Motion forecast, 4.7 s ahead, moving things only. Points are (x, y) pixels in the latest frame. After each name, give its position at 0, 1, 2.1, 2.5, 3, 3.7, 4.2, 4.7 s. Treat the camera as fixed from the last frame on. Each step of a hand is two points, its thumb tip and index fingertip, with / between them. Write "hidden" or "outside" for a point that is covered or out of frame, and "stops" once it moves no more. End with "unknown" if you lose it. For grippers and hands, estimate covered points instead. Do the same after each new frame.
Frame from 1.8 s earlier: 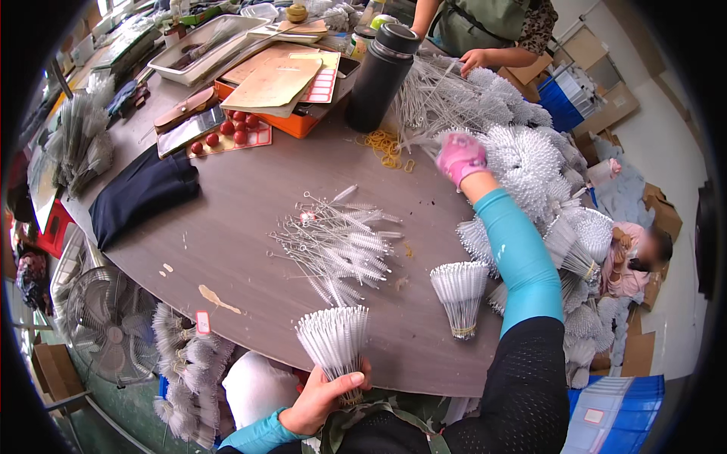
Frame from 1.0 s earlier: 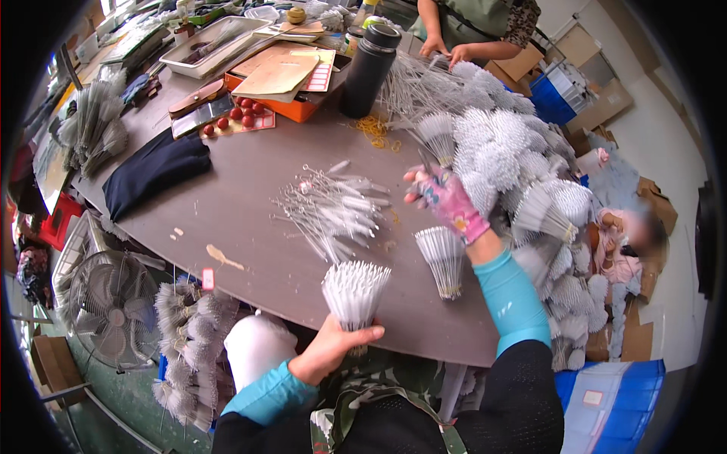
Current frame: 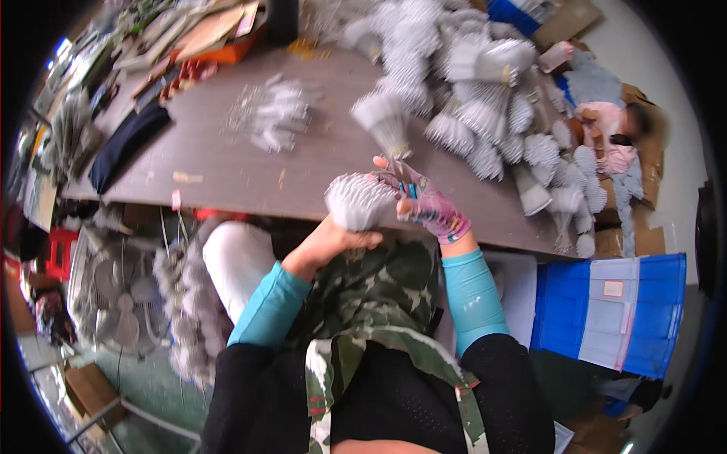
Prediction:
banded bundle of white straw brushes: (360, 203) (353, 231) (364, 229) (363, 228) (364, 229) (364, 229) (369, 230) (356, 235)
blue-handled thread snips: (404, 185) (415, 220) (368, 263) (366, 259) (374, 261) (384, 262) (392, 227) (394, 226)
left hand: (380, 239)/(384, 217) (373, 245)/(366, 225) (365, 241)/(357, 228) (362, 240)/(353, 230) (362, 239)/(353, 230) (360, 238)/(352, 228) (380, 262)/(383, 240) (368, 247)/(358, 224)
right hand: (395, 196)/(379, 163) (396, 226)/(392, 217) (366, 252)/(363, 273) (366, 244)/(360, 266) (373, 248)/(368, 271) (385, 242)/(378, 265) (368, 258)/(385, 205) (351, 261)/(375, 212)

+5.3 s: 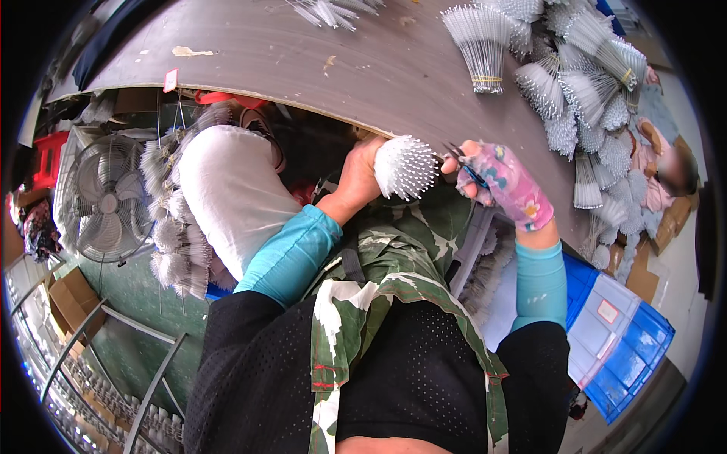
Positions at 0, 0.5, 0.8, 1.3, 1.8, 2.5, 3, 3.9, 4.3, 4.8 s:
banded bundle of white straw brushes: (403, 167) (405, 171) (407, 171) (411, 170) (416, 159) (430, 82) stops
blue-handled thread snips: (466, 167) (451, 163) (449, 163) (452, 148) (443, 128) (567, 191) (460, 194) (443, 222) (537, 205) (436, 235)
single white straw brush: hidden hidden hidden hidden hidden (525, 147) (433, 177) (423, 198) (394, 195) (411, 204)
left hand: (401, 167)/(400, 151) (399, 163)/(400, 147) (399, 161)/(401, 146) (407, 171)/(402, 153) (418, 192)/(422, 155) (423, 106)/(418, 41) (426, 182)/(432, 174) (414, 198)/(427, 193) (390, 199)/(396, 197) (403, 206)/(413, 203)
right hand: (469, 142)/(450, 169) (437, 147)/(450, 173) (437, 148)/(450, 172) (435, 154)/(433, 137) (433, 131)/(429, 117) (551, 166)/(550, 167) (472, 174)/(452, 175) (451, 191)/(424, 231) (537, 181)/(517, 193) (446, 206)/(424, 246)

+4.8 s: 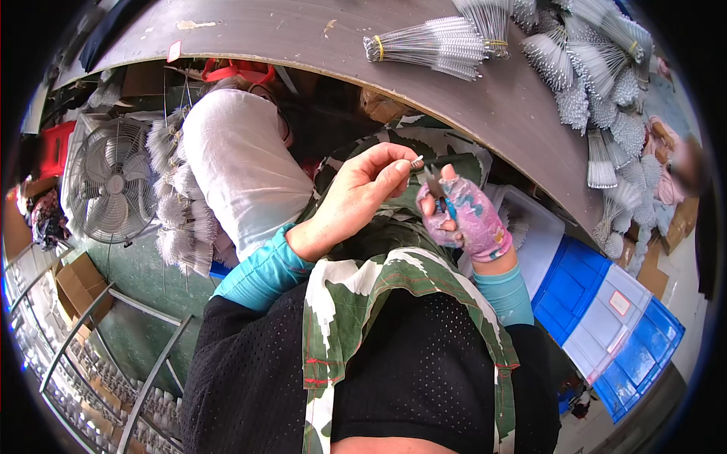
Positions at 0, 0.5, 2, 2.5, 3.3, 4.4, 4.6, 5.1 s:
banded bundle of white straw brushes: (429, 47) (429, 47) (429, 47) (429, 47) (429, 47) (438, 51) (463, 48) (380, 92)
blue-handled thread snips: (442, 197) (437, 194) (424, 182) (424, 182) (465, 157) (503, 75) (551, 77) (452, 9)
single white straw brush: (415, 163) (415, 167) (406, 163) (408, 165) (385, 118) hidden hidden hidden
left hand: (406, 165)/(417, 164) (407, 167)/(418, 164) (403, 173)/(409, 166) (401, 173)/(404, 168) (378, 120)/(382, 117) (431, 82)/(423, 25) (462, 86)/(450, 26) (408, 130)/(403, 93)
right hand: (453, 166)/(429, 209) (444, 163)/(420, 208) (422, 180)/(408, 206) (418, 181)/(410, 205) (466, 144)/(449, 159) (487, 57)/(471, 57) (552, 46)/(535, 35) outside

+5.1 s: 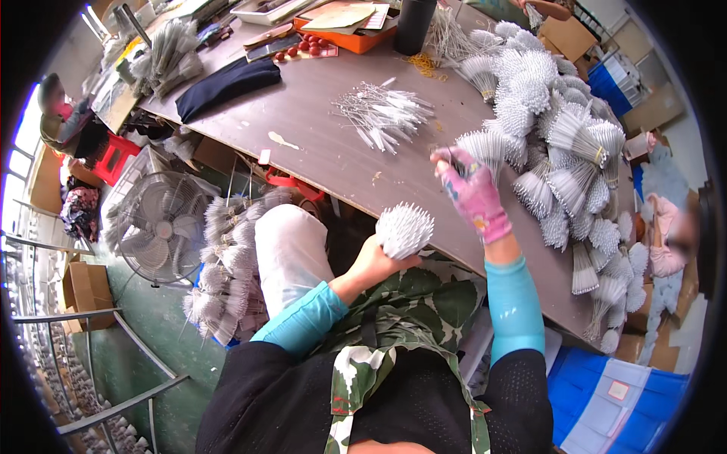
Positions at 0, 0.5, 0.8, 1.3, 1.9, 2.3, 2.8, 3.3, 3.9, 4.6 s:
banded bundle of white straw brushes: (403, 232) (414, 258) (416, 253) stops
blue-handled thread snips: (457, 170) (458, 173) (458, 175) (459, 178) (456, 252) (453, 254) (446, 251) stops
left hand: (420, 261)/(420, 232) (421, 272)/(422, 249) (424, 265)/(427, 244) (422, 265)/(427, 243) (418, 260)/(427, 242) (417, 261)/(419, 240) (417, 263)/(416, 247) stops
right hand: (441, 159)/(435, 157) (401, 86)/(391, 81) (409, 73)/(398, 69) (443, 178)/(438, 177) (447, 239)/(450, 256) (442, 242)/(459, 259) (437, 252)/(458, 248) (437, 249)/(458, 248) (439, 247)/(457, 240) (437, 246)/(461, 264)

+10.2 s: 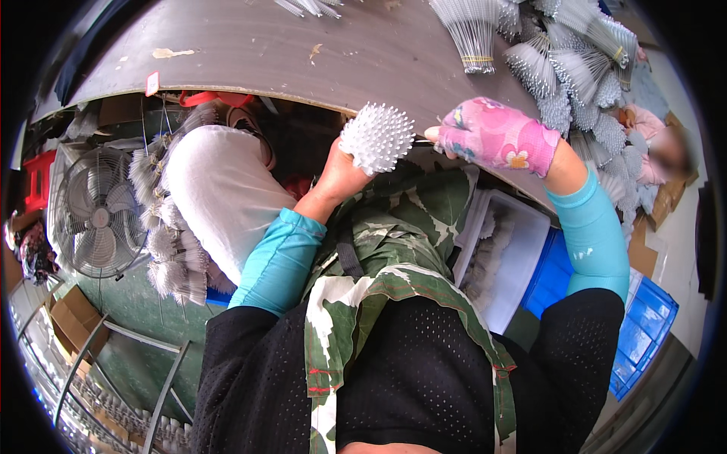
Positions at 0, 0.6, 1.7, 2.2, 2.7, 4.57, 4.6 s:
banded bundle of white straw brushes: (376, 138) (370, 134) (374, 133) (375, 133) (373, 131) (391, 142) (390, 143)
blue-handled thread snips: (437, 142) (436, 136) (440, 122) (451, 129) (474, 110) (461, 143) (464, 139)
right hand: (431, 139)/(458, 148) (414, 150)/(409, 127) (432, 121)/(437, 109) (434, 132)/(429, 125) (455, 113)/(450, 114) (467, 122)/(442, 140) (471, 122)/(446, 142)

